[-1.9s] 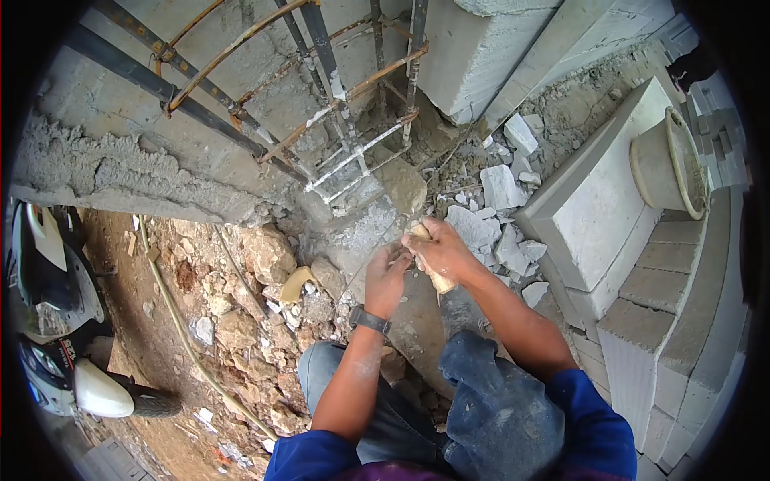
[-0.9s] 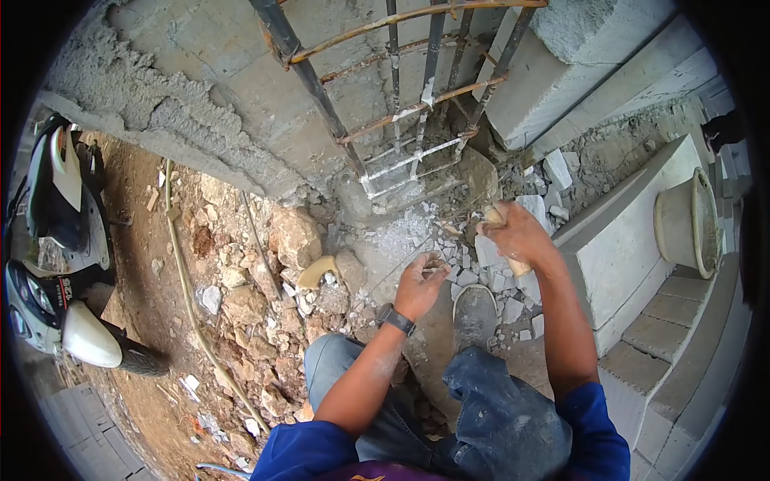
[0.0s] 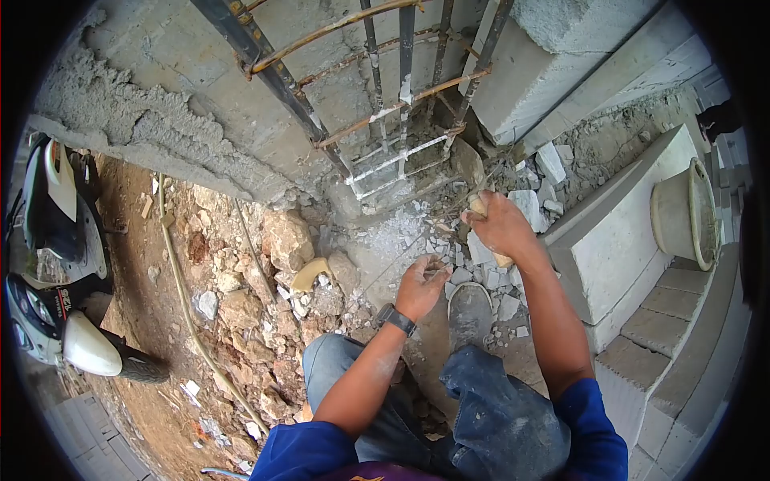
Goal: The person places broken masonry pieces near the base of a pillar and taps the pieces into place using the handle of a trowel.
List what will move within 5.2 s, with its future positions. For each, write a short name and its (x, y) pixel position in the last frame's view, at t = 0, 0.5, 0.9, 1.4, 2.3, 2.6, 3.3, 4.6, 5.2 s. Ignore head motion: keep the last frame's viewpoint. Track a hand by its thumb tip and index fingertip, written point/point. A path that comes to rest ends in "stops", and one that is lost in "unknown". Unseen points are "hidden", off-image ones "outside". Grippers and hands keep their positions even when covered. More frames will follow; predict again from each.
wooden-handled masonry trowel: (476, 196) (478, 195) (485, 194) (484, 204) (443, 230) (427, 226) (430, 224) (439, 224) (475, 245)
left hand: (449, 270)/(441, 259) (447, 271)/(440, 261) (449, 272)/(441, 261) (450, 270)/(441, 260) (442, 270)/(440, 262) (426, 265)/(426, 258) (431, 268)/(431, 260) (440, 275)/(436, 262) (445, 273)/(436, 262)
right hand: (467, 214)/(483, 208) (468, 212)/(483, 211) (473, 214)/(486, 215) (480, 228)/(494, 219) (437, 239)/(433, 244) (423, 226)/(415, 232) (433, 220)/(419, 232) (437, 223)/(432, 236) (462, 266)/(463, 273)

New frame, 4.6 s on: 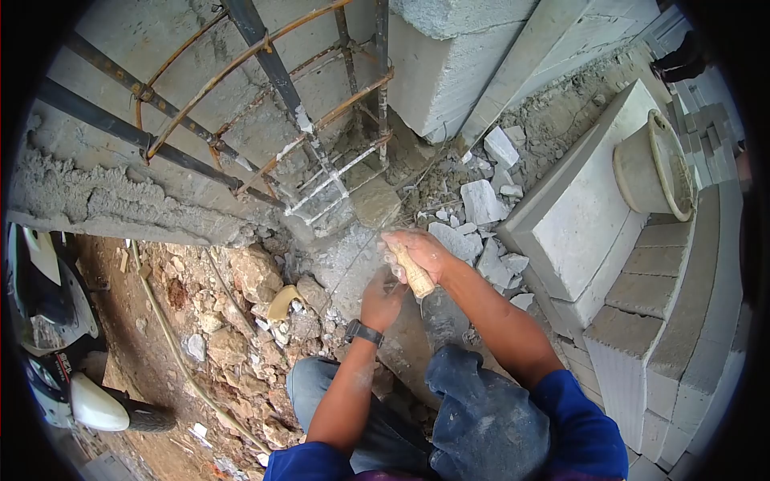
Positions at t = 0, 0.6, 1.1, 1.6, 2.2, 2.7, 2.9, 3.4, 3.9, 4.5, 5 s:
wooden-handled masonry trowel: (387, 234) (430, 247) (426, 222) (453, 204) (498, 210) (502, 153) (505, 145) (512, 127) (529, 185) (500, 175) (504, 173)
left hand: (402, 283)/(397, 271) (406, 280)/(397, 270) (410, 278)/(400, 269) (411, 276)/(400, 267) (414, 276)/(404, 264) (433, 188)/(392, 140) (443, 186)/(403, 137) (457, 187)/(411, 135) (436, 226)/(405, 178) (435, 180)/(406, 134) (438, 175)/(404, 130)
right hand: (384, 234)/(383, 247) (419, 271)/(423, 278) (418, 243)/(432, 237) (443, 224)/(458, 224) (512, 252)/(516, 233) (532, 190)/(535, 179) (534, 177)/(537, 164) (553, 151)/(552, 142) (555, 228)/(560, 210) (515, 218)/(522, 204) (520, 218)/(530, 208)

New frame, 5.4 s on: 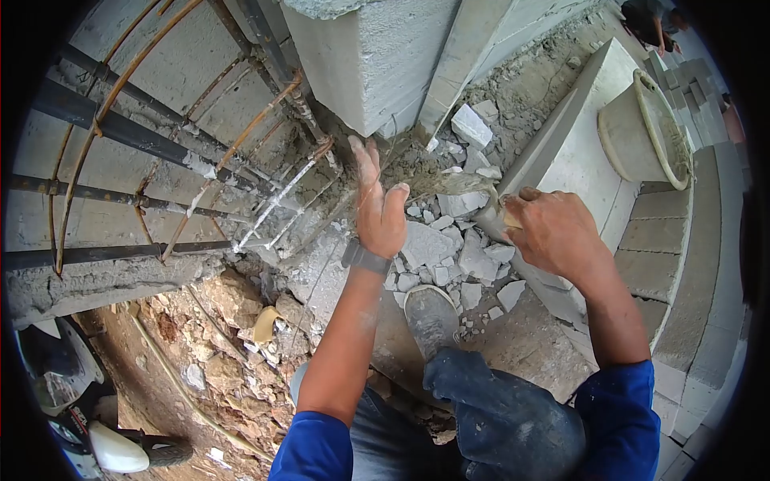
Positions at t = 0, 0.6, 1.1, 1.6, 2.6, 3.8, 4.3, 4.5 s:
wooden-handled masonry trowel: (486, 189) (452, 121) (500, 188) (471, 227) (399, 234) (496, 303) (447, 246) (454, 252)
left hand: (400, 187)/(351, 139) (404, 185)/(357, 140) (407, 237)/(366, 192) (382, 264)/(365, 240) (372, 259)/(364, 247) (319, 307)/(324, 303) (341, 304)/(332, 296) (355, 295)/(344, 283)
right hand: (516, 229)/(519, 211) (506, 135)/(503, 135) (516, 242)/(526, 217) (461, 261)/(476, 258) (385, 239)/(387, 248) (445, 330)/(455, 325) (416, 286)/(426, 279) (461, 291)/(470, 275)

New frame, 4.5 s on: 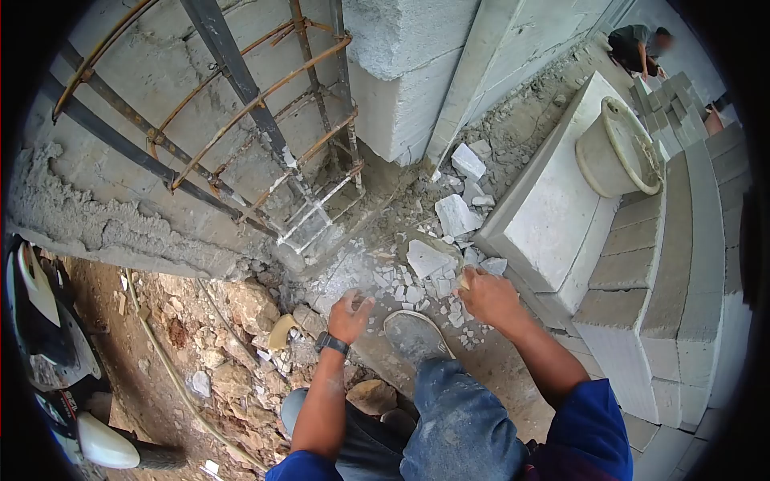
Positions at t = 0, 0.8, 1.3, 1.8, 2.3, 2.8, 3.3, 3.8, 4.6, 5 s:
wooden-handled masonry trowel: (455, 257) (426, 157) (447, 140) (425, 179) (447, 145) (431, 177) (456, 151) (446, 252) (436, 236) (454, 241)
left hand: (370, 299)/(360, 291) (372, 286)/(361, 278) (384, 289)/(375, 280) (378, 291)/(367, 278) (382, 291)/(370, 280) (387, 291)/(374, 279) (385, 290)/(371, 278) (393, 289)/(380, 278) stops
right hand: (462, 288)/(469, 277) (454, 165)/(454, 163) (474, 152)/(476, 150) (445, 191)/(449, 192) (477, 165)/(479, 165) (452, 201)/(457, 202) (495, 181)/(499, 170) (440, 284)/(454, 275) (428, 275)/(439, 270) (466, 272)/(474, 254)

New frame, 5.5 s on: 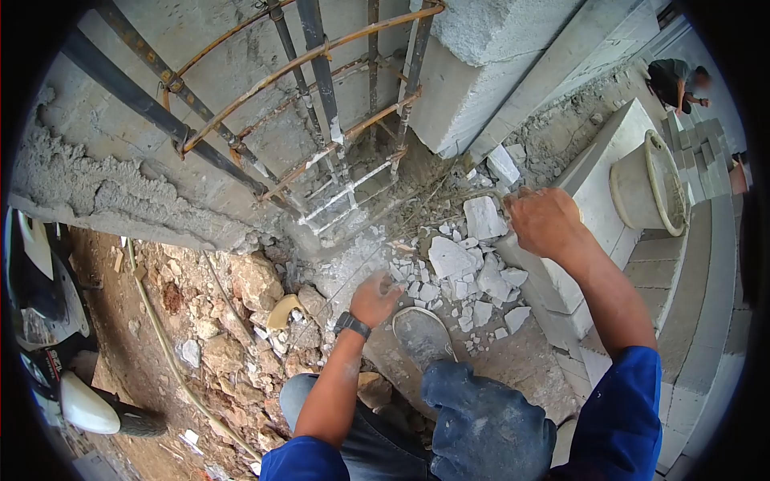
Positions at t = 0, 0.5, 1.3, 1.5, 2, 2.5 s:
wooden-handled masonry trowel: (493, 195) (517, 149) (492, 241) (476, 266) (420, 236) (416, 224)
left hand: (402, 289)/(388, 275) (400, 288)/(386, 274) (399, 287)/(386, 272) (397, 285)/(385, 272) (392, 291)/(388, 276) (382, 294)/(379, 281)
right hand: (515, 226)/(520, 210) (551, 181)/(556, 172) (494, 275)/(507, 267) (466, 284)/(475, 294) (415, 242)/(410, 253) (409, 229)/(405, 234)

